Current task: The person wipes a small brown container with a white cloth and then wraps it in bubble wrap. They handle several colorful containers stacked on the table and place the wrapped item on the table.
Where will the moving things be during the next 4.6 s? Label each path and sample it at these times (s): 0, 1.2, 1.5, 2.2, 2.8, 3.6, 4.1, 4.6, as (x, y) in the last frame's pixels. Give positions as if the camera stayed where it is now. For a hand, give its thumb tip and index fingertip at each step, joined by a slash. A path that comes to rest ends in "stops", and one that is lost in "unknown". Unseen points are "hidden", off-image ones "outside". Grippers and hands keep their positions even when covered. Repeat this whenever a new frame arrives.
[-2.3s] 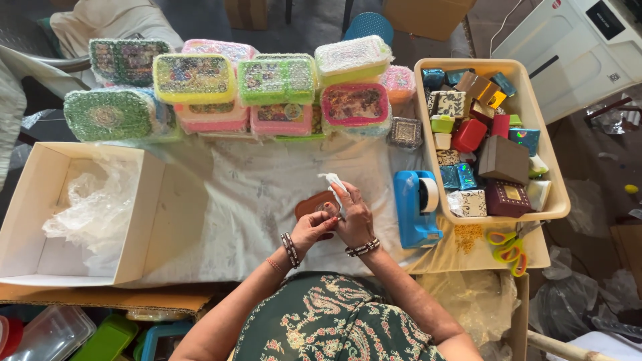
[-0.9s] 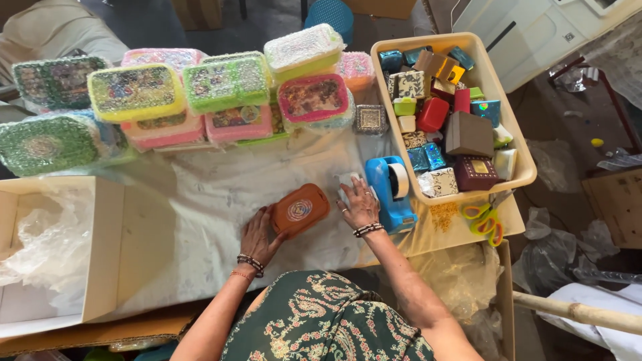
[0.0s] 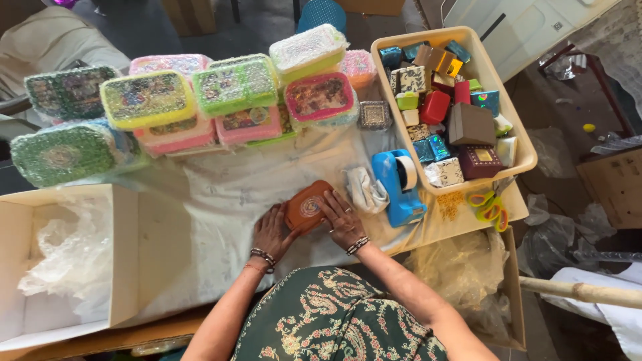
small brown container: (309, 206) (317, 200) (317, 204) (292, 211) (300, 207) (321, 209) stops
clear bubble wrap sheet: hidden hidden hidden (454, 265) (505, 273) (520, 294) (519, 290) (520, 288)
left hand: (300, 231)/(283, 203) (302, 223)/(286, 195) (315, 228)/(308, 201) (303, 235)/(295, 207) (307, 228)/(306, 202) (370, 227)/(376, 211) (459, 288)/(467, 278) (462, 301)/(465, 297)
right hand: (323, 221)/(318, 200) (394, 232)/(396, 225) (463, 253)/(464, 251) (461, 278)/(469, 275) (516, 290)/(527, 292) (531, 314)/(529, 298) (519, 292)/(518, 283) (512, 286)/(504, 291)

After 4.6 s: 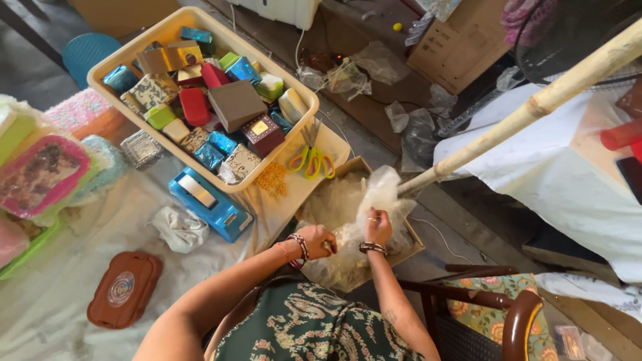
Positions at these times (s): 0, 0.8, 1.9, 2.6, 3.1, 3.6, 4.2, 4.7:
clear bubble wrap sheet: (373, 209) (200, 240) (79, 309) (40, 323) (59, 311) (62, 285) (55, 317) (35, 327)
left hand: (329, 257)/(332, 251) (181, 220)/(182, 200) outside (2, 338)/(4, 313) (13, 331)/(8, 318) outside (40, 302)/(38, 296) (37, 310)/(25, 312)
right hand: (373, 209)/(372, 215) (295, 194)/(291, 191) (108, 244)/(93, 235) (100, 276)/(88, 271) (97, 265)/(87, 260) (109, 214)/(83, 228) (67, 289)/(59, 270) (64, 281)/(76, 276)

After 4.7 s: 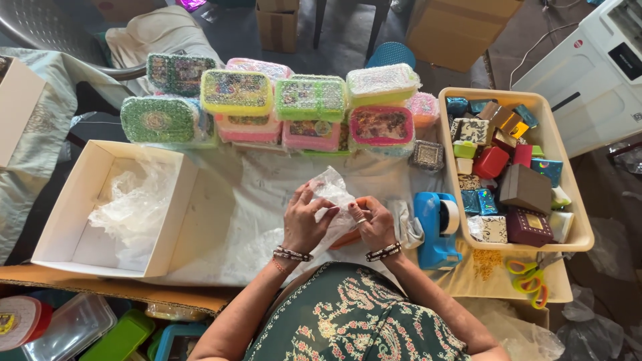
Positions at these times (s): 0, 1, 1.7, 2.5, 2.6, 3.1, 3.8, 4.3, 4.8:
small brown container: (346, 235) (346, 235) (346, 235) (346, 235) (346, 235) (346, 235) (346, 235) (341, 226) (366, 210)
clear bubble wrap sheet: (319, 216) (321, 212) (312, 219) (308, 234) (306, 233) (297, 229) (313, 218) (194, 225) (227, 230)
left hand: (335, 210)/(330, 205) (286, 181)/(285, 181) (309, 192)/(295, 165) (307, 194)/(301, 191) (299, 188)/(293, 188) (278, 176)/(277, 178) (287, 195)/(286, 178) (233, 169)/(239, 166) (298, 198)/(300, 186)
right hand: (352, 206)/(353, 206) (388, 193)/(389, 185) (329, 222)/(330, 212) (331, 228)/(330, 222) (330, 230)/(328, 225) (333, 231)/(327, 225) (360, 208)/(355, 202) (346, 218)/(346, 207) (349, 228)/(343, 212)

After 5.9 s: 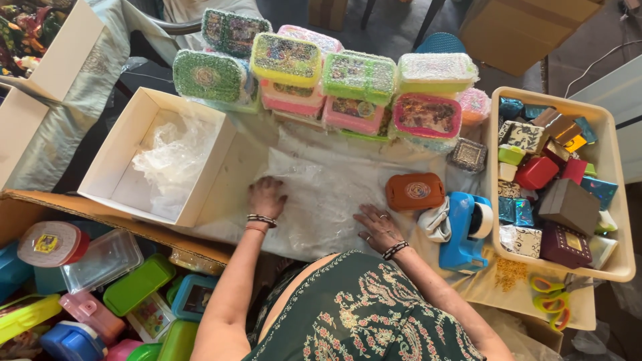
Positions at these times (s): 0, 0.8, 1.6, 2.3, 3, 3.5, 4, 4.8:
clear bubble wrap sheet: (321, 199) (336, 196) (329, 200) (315, 200) (317, 197) stops
left hand: (288, 200)/(286, 186) (277, 169)/(277, 158) (289, 180)/(277, 162) (333, 225)/(335, 203) (309, 226)/(314, 231) (317, 222)/(323, 208) (342, 236)/(337, 233) (343, 224)/(345, 201)
right hand: (361, 235)/(355, 216) (397, 194)/(388, 193) (384, 207)/(378, 214) (356, 228)/(351, 212) (359, 211)/(356, 203) (361, 203)/(361, 200) (364, 202)/(365, 198) (359, 202)/(363, 197)

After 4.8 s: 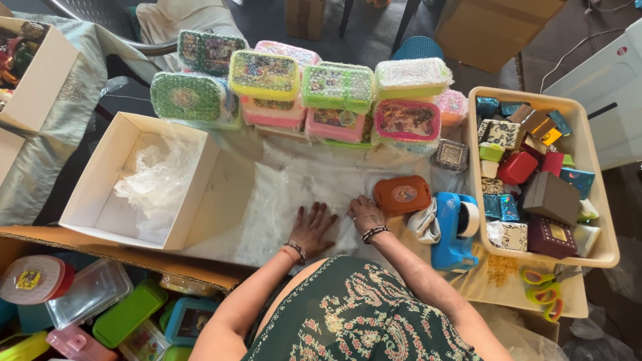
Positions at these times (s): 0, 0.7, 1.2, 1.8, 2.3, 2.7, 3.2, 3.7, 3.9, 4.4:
clear bubble wrap sheet: (306, 209) (301, 206) (302, 208) (311, 210) (310, 208) (311, 211) (313, 213) (313, 212) (315, 209) (325, 202)
left hand: (334, 237)/(334, 213) (335, 252)/(330, 215) (338, 251)/(337, 214) (335, 258)/(340, 215) (335, 258)/(338, 214) (333, 228)/(334, 210) (325, 202)/(325, 175) (326, 197)/(321, 157) (308, 177)/(289, 138) (344, 253)/(344, 216)
right hand: (348, 213)/(352, 208) (337, 213)/(334, 208) (339, 226)/(337, 207) (351, 233)/(356, 209) (340, 235)/(342, 213) (343, 246)/(344, 215) (344, 247)/(345, 216) (343, 245)/(345, 215) stops

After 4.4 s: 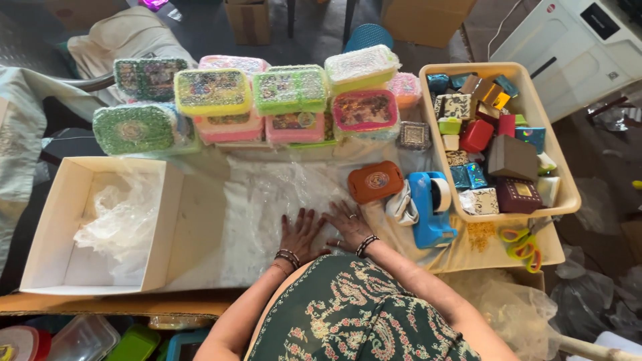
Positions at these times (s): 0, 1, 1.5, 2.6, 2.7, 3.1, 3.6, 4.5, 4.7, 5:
small brown container: (376, 182) (373, 187) (376, 184) (329, 201) (320, 208) (277, 217) (299, 197) (311, 212) stops
clear bubble wrap sheet: (299, 207) (296, 214) (301, 215) (284, 216) (284, 216) (284, 216) (284, 216) (300, 214) (304, 211) (319, 204)
left hand: (329, 253)/(322, 216) (329, 253)/(326, 218) (328, 254)/(325, 219) (321, 246)/(318, 222) (310, 235)/(315, 219) (296, 213)/(311, 207) (319, 251)/(317, 230) (312, 234)/(305, 202) (313, 233)/(306, 199) (315, 231)/(309, 197)
right hand: (329, 241)/(325, 214) (374, 193)/(369, 166) (356, 191)/(352, 173) (337, 205)/(344, 182) (328, 207)/(336, 186) (288, 211)/(289, 195) (307, 209)/(304, 186) (338, 196)/(346, 187) (352, 194)/(352, 192) (382, 187)/(385, 180)

